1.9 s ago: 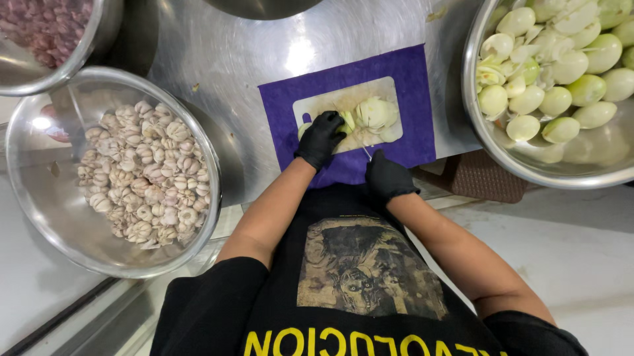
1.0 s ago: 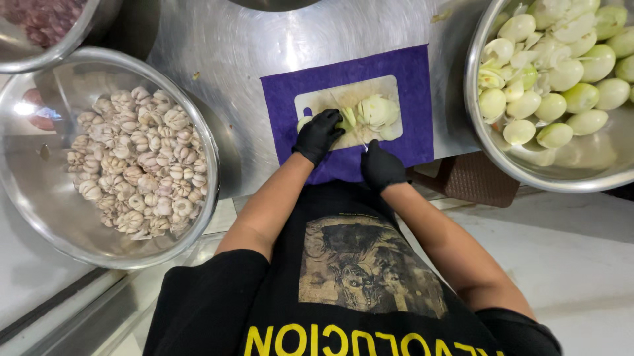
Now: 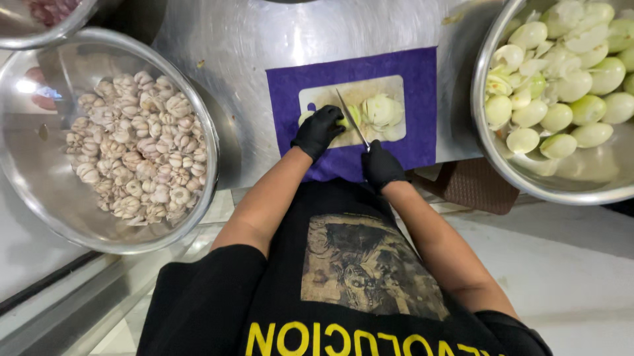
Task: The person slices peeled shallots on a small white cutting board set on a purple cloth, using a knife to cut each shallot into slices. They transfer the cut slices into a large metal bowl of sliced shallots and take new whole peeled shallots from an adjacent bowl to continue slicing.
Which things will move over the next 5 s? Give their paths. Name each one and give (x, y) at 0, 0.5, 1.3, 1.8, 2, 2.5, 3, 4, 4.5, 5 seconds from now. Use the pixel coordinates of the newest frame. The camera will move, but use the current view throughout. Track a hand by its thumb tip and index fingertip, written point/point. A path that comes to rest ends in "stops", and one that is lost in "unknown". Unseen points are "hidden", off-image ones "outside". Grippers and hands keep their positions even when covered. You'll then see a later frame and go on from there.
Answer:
red-handled kitchen knife: (361, 134) (369, 145) (355, 150) (360, 119) (359, 114) (365, 93) (370, 101) (356, 119) (361, 129) (359, 122)
greenish peeled shallot half: (348, 118) (372, 127) (350, 129) (353, 78) (351, 65) (358, 25) (363, 29) (356, 84) stops
left hand: (349, 127)/(346, 115) (362, 134)/(358, 122) (347, 135)/(344, 130) (351, 104)/(348, 99) (348, 96)/(348, 89) (351, 67)/(352, 61) (351, 77)/(351, 70) (348, 107)/(345, 104) (346, 110)/(348, 103) (353, 106)/(349, 103)
right hand: (362, 151)/(371, 149) (371, 155)/(379, 151) (363, 166)/(371, 158) (365, 131)/(374, 128) (369, 133)/(374, 129) (374, 104)/(382, 101) (378, 115)/(387, 107) (363, 133)/(372, 131) (369, 144)/(378, 139) (366, 134)/(373, 133)

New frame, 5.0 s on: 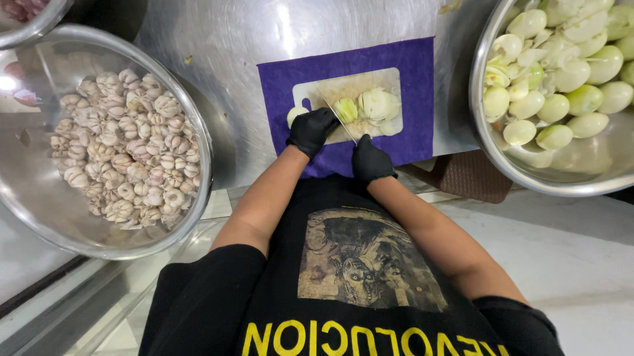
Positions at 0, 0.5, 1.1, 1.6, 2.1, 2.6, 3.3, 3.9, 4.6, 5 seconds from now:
red-handled kitchen knife: (349, 133) (371, 149) (365, 131) (367, 115) (364, 112) (363, 117) (364, 133) (357, 124) (357, 133) (353, 133)
greenish peeled shallot half: (345, 111) (350, 107) (357, 82) stops
pale peeled shallot half: (296, 117) (296, 117) (318, 109) (338, 107) (343, 110) (342, 105) stops
left hand: (342, 119)/(337, 116) (340, 121)/(334, 115) (324, 114)/(317, 93) (343, 117)/(337, 94) (346, 125)/(348, 107) (349, 115)/(350, 96) (343, 118)/(343, 100) (343, 115)/(342, 101) (339, 117)/(340, 102) (337, 117)/(337, 105)
right hand: (356, 145)/(364, 144) (381, 175)/(391, 170) (369, 148)/(378, 143) (373, 132)/(383, 129) (368, 133)/(379, 127) (373, 135)/(379, 132) (367, 149)/(379, 143) (363, 141)/(374, 134) (357, 161)/(375, 143) (358, 148)/(368, 143)

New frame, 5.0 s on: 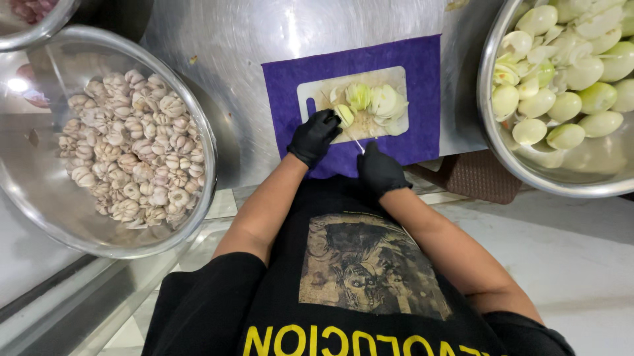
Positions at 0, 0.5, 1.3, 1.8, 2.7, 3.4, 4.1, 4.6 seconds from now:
right hand: (361, 157)/(371, 153) (359, 154)/(369, 149) (345, 177)/(372, 148) (368, 163)/(379, 158) (358, 185)/(374, 163) (364, 167)/(379, 157) (368, 153)/(377, 146) (363, 158)/(375, 154)

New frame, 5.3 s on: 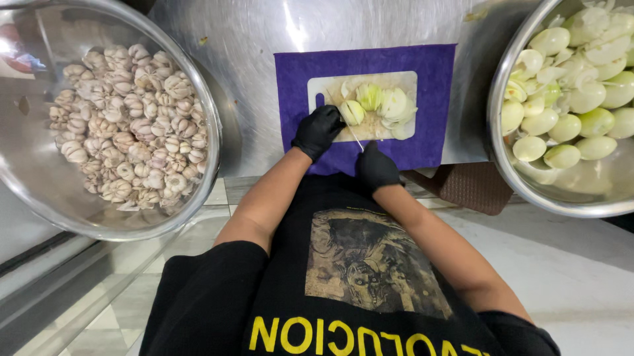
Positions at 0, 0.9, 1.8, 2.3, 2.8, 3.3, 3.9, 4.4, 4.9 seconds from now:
red-handled kitchen knife: (357, 140) (433, 113) (423, 122) (423, 121) (399, 124) (410, 124) stops
small white cutting board: (362, 107) (367, 103) (404, 32) (604, 36) (361, 57) (331, 103) (332, 103) (330, 103) (349, 115)
greenish peeled shallot half: (369, 96) (369, 96) (437, 13) hidden hidden hidden hidden hidden hidden
pale peeled shallot half: (352, 113) (355, 106) (375, 36) hidden hidden hidden hidden hidden hidden
pile of pale shallot slices: (396, 106) (396, 106) (456, 34) (597, 34) (586, 25) stops
whole peeled shallot: (529, 148) (529, 148) (529, 148) (529, 148) (529, 148) hidden hidden hidden (543, 137)
left hand: (347, 122)/(341, 117) (327, 110)/(311, 105) (321, 8)/(332, 16) (538, 52)/(564, 29) (300, 49)/(313, 72) (292, 91)/(296, 110) (294, 91)/(301, 109) (294, 92)/(299, 111) (311, 110)/(296, 114)
right hand: (360, 152)/(373, 142) (424, 127)/(432, 125) (415, 125)/(420, 123) (415, 125)/(423, 119) (395, 138)/(407, 131) (532, 66)/(565, 54) (533, 60)/(550, 60) (554, 56)/(553, 60) (510, 131)/(535, 126)

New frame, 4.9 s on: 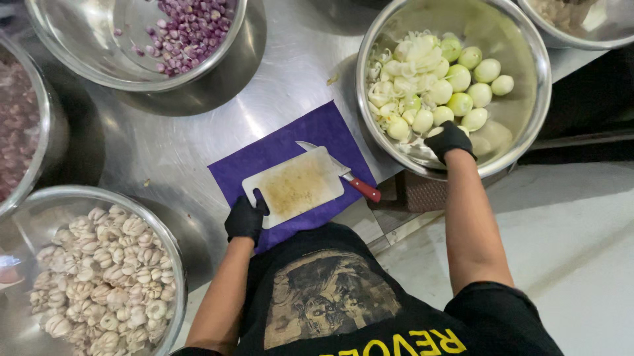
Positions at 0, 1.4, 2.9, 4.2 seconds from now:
red-handled kitchen knife: (341, 170) (354, 138) (313, 202) (303, 191)
whole peeled shallot: (437, 134) (289, 186) (295, 192) (285, 190)
left hand: (259, 195)/(250, 205) (303, 184)/(287, 171) (301, 204)/(290, 190) (299, 201)/(284, 185)
right hand: (419, 140)/(436, 128) (357, 164)/(370, 142) (316, 211)/(322, 203) (298, 199)/(301, 175)

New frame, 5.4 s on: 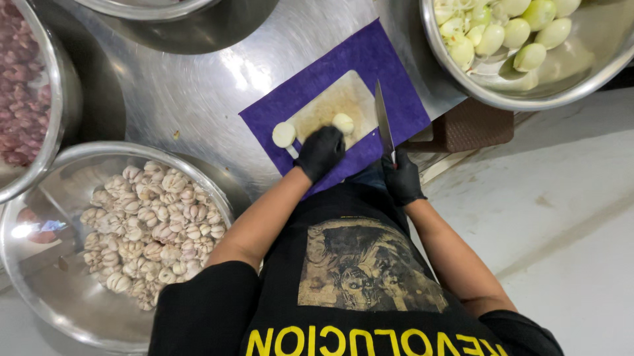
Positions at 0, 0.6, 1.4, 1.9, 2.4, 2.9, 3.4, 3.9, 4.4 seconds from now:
red-handled kitchen knife: (386, 138) (368, 148) (367, 151) (382, 139) (374, 138) (385, 131) (385, 133) (387, 132) (371, 134)
left hand: (347, 143)/(343, 134) (349, 131)/(343, 115) (347, 131)/(349, 117) (346, 131)/(339, 109) (334, 121)/(333, 112) (273, 140)/(243, 113) (261, 112)/(226, 94) (230, 91)/(189, 59) (350, 135)/(342, 122)
right hand: (380, 154)/(387, 147) (360, 156)/(359, 156) (360, 153)/(354, 154) (372, 149)/(372, 150) (371, 153)/(375, 147) (380, 146)/(385, 145) (379, 147)/(384, 148) (382, 148)/(386, 146) (372, 144)/(379, 138)

